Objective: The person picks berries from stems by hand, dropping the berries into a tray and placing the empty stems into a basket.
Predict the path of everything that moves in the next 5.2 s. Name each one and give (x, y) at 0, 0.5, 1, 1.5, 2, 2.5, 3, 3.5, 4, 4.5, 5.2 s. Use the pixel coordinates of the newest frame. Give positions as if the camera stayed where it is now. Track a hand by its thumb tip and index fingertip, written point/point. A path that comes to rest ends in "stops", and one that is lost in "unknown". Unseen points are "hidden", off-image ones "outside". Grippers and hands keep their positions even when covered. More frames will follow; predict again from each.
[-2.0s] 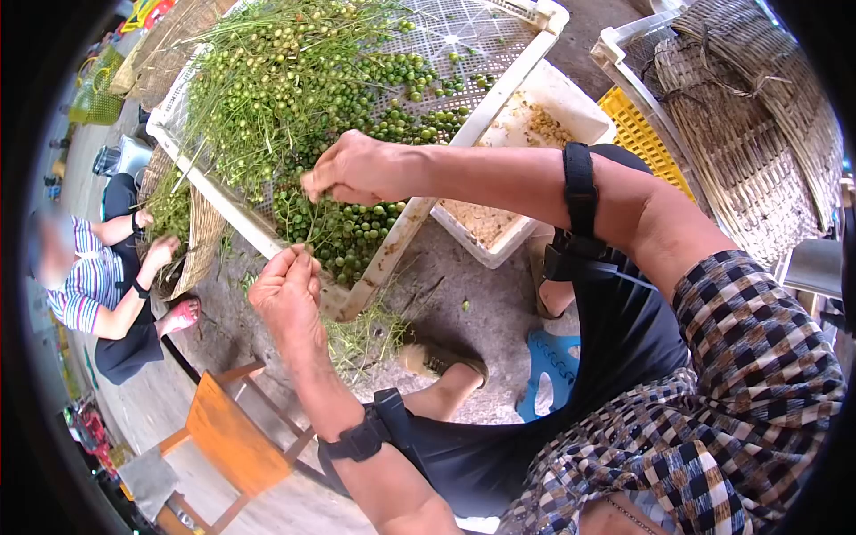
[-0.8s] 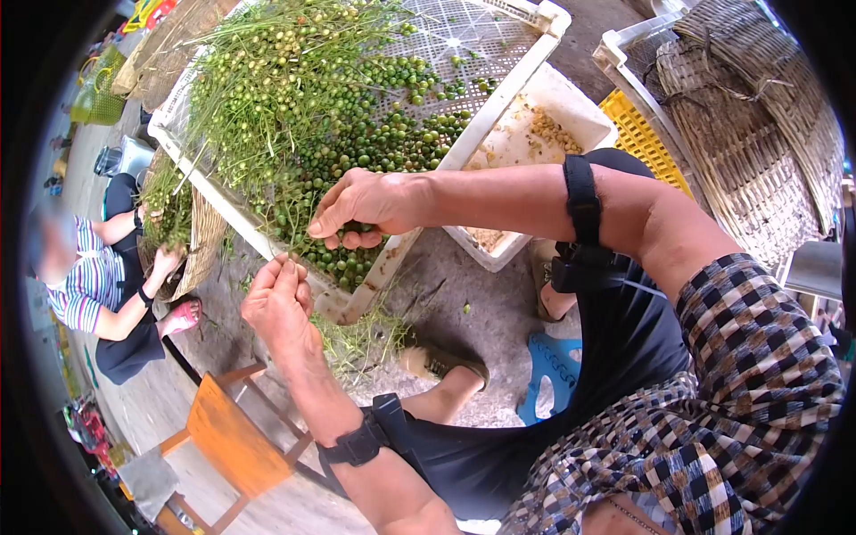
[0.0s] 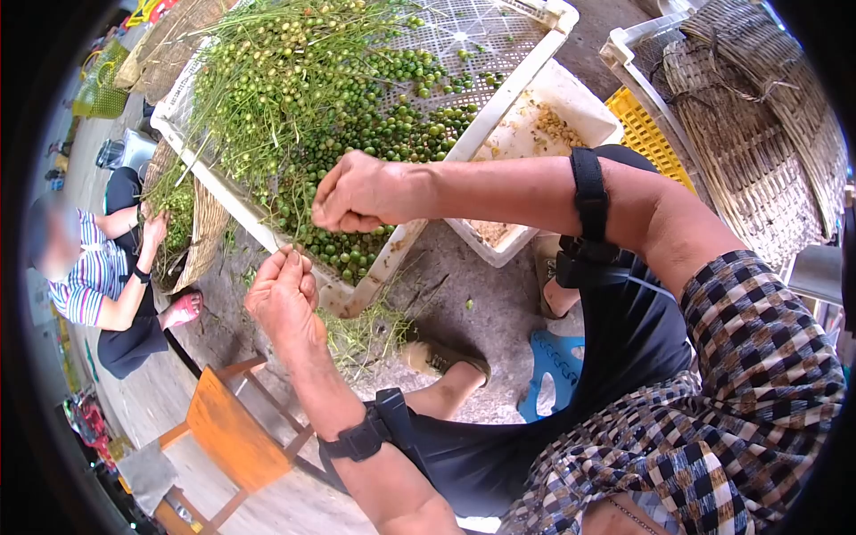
right hand: (330, 221)/(338, 218) (318, 240)/(329, 245) (323, 228)/(334, 228) (330, 211)/(348, 208) (315, 193)/(333, 204) (325, 182)/(335, 189) (352, 195)/(345, 193) (332, 218)/(343, 220) (325, 196)/(333, 199) (326, 229)/(336, 230) (320, 222)/(341, 225)

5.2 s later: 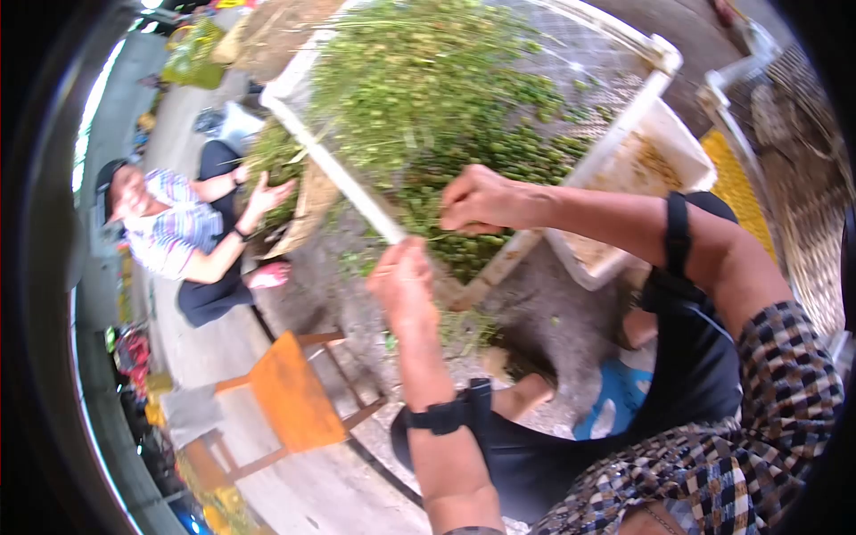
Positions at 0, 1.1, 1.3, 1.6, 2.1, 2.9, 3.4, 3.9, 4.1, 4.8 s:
branched green berry stem: (420, 219) (424, 219) (427, 223) (423, 217) (426, 219) (405, 231) (420, 225) (430, 225) (420, 230) (425, 226)
left hand: (416, 243)/(416, 239) (405, 237)/(409, 241) (404, 237)/(405, 243) (403, 238)/(405, 241) (418, 240)/(419, 240) (388, 253)/(392, 253) (400, 248)/(409, 253) (417, 247)/(419, 248) (403, 251)/(407, 254) (397, 256)/(406, 262)
right hand: (452, 223)/(469, 229) (470, 210)/(462, 214) (471, 243)/(479, 244) (461, 211)/(468, 219) (462, 216)/(455, 202) (475, 180)/(466, 176) (469, 190)/(461, 189) (479, 173)/(475, 178) (469, 151)/(463, 156) (450, 179)/(460, 197)

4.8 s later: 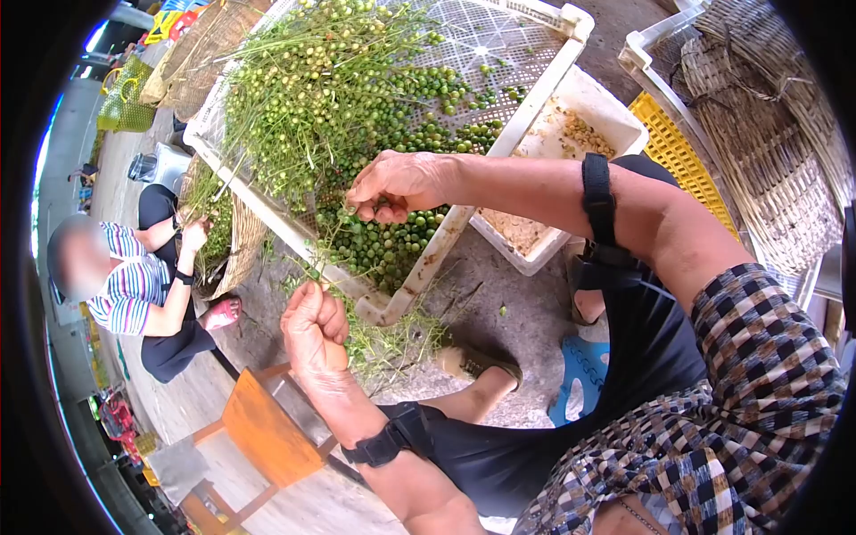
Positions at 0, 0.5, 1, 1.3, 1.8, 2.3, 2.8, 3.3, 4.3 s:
branched green berry stem: (330, 249) (326, 262) (328, 254) (311, 256) (316, 255) stops
right hand: (345, 196)/(361, 212) (356, 208)/(362, 205) (369, 212)/(376, 215) (357, 210)/(378, 213) (386, 201)/(391, 199) (357, 213)/(348, 214) (343, 223)/(364, 222) (352, 225)/(362, 221) (355, 226)/(355, 226)

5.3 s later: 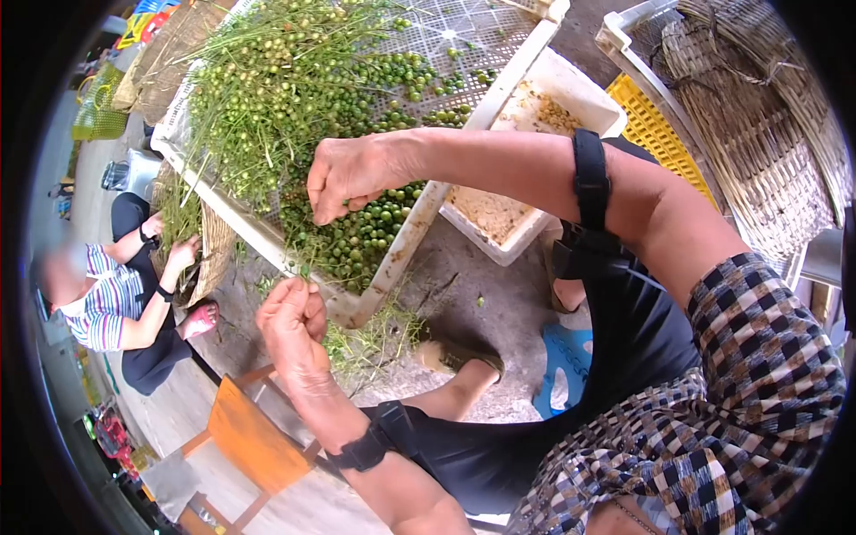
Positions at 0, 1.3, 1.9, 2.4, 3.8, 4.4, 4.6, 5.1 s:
right hand: (320, 226)/(334, 222) (320, 214)/(317, 218) (315, 207)/(309, 212) (309, 249)/(317, 248) (315, 262)/(332, 262) (321, 214)/(321, 214) (333, 248)/(334, 240) (303, 235)/(307, 237)

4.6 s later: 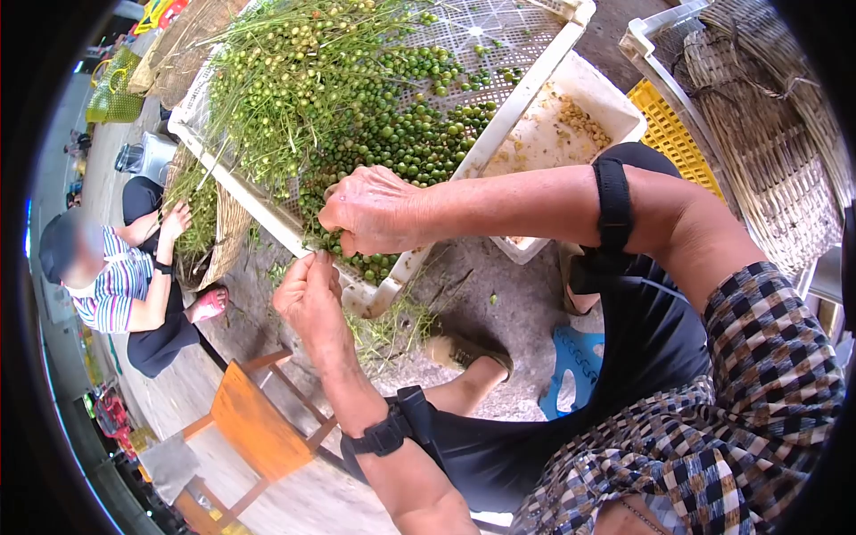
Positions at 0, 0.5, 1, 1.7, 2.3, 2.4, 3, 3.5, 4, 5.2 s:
branched green berry stem: (321, 241) (318, 241) (323, 244) (252, 301) hidden hidden hidden hidden hidden hidden
left hand: (322, 254)/(334, 260) (323, 257)/(334, 264) (331, 254)/(340, 267) (255, 320)/(264, 319) (279, 320)/(258, 312) (282, 301)/(255, 288) (323, 257)/(322, 250) (320, 250)/(328, 248) (322, 248)/(325, 246) (317, 255)/(318, 255)
right hand: (355, 236)/(357, 228) (327, 221)/(330, 223) (353, 241)/(355, 238) (369, 192)/(371, 193) (342, 219)/(333, 218) (344, 222)/(332, 220) (336, 239)/(334, 237) (340, 182)/(336, 185) (327, 244)/(332, 237) (328, 205)/(333, 211)

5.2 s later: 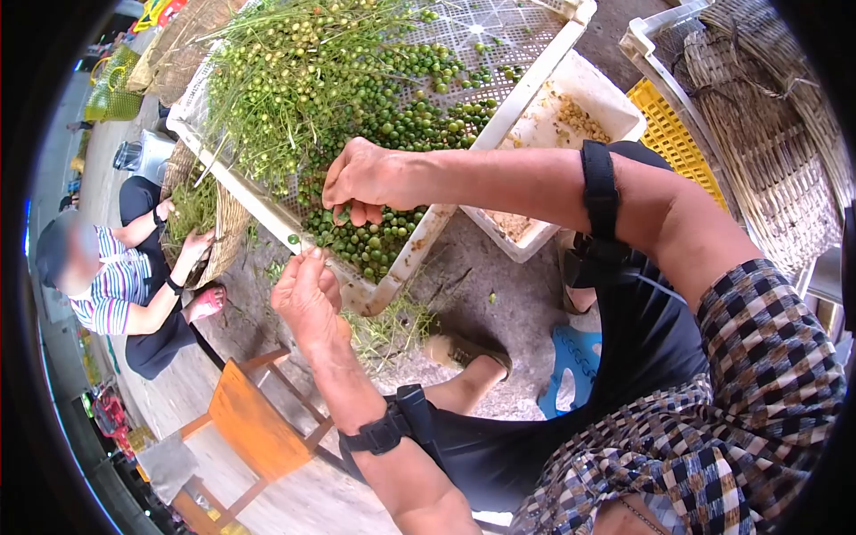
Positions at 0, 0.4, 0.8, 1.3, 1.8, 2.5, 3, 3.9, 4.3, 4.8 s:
small green berry sprig: (308, 241) (304, 244) (308, 235) (306, 241) (306, 242) (302, 247) (315, 243) (326, 252) (326, 258) hidden
left hand: (316, 251)/(317, 252) (312, 255)/(312, 256) (319, 247)/(321, 248) (314, 253)/(317, 257) (317, 255)/(318, 255) (309, 252)/(313, 253) (325, 252)/(328, 251) (333, 264)/(344, 266) (329, 266)/(338, 269) (289, 315)/(282, 326)
right hand: (327, 201)/(332, 207) (328, 235)/(346, 232) (333, 217)/(338, 213) (321, 230)/(341, 229) (333, 209)/(338, 211) (339, 252)/(339, 254) (336, 254)/(350, 249) (317, 230)/(324, 233) (318, 253)/(328, 249) (348, 194)/(339, 201)

